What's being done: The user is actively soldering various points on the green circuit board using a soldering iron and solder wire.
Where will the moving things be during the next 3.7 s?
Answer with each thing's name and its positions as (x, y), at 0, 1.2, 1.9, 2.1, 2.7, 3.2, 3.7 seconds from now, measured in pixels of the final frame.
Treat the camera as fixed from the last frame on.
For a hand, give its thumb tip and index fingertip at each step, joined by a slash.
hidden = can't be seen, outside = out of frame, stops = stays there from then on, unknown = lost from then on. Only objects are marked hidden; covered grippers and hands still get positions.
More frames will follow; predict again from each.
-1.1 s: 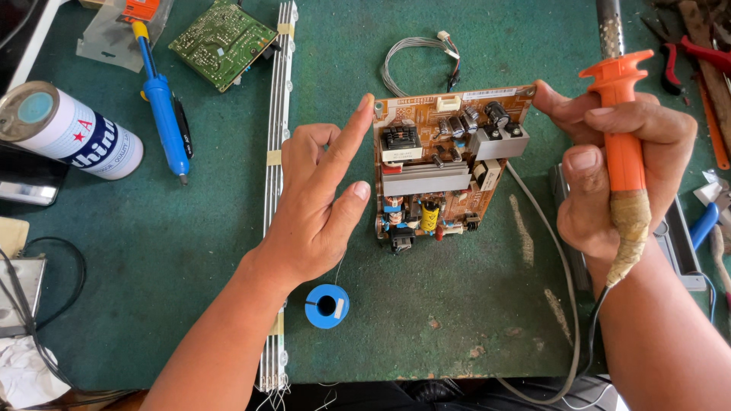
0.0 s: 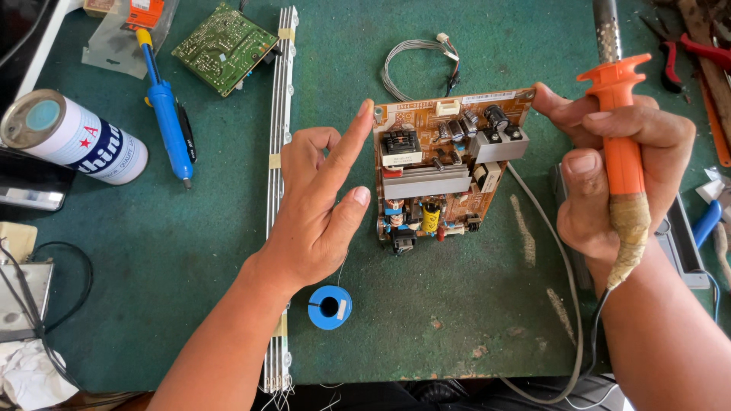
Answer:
right hand: (585, 155)/(608, 126) (588, 158)/(610, 129) (590, 160)/(613, 129) (591, 161)/(613, 131) (597, 164)/(618, 132) (596, 170)/(614, 137) (595, 171)/(612, 136)

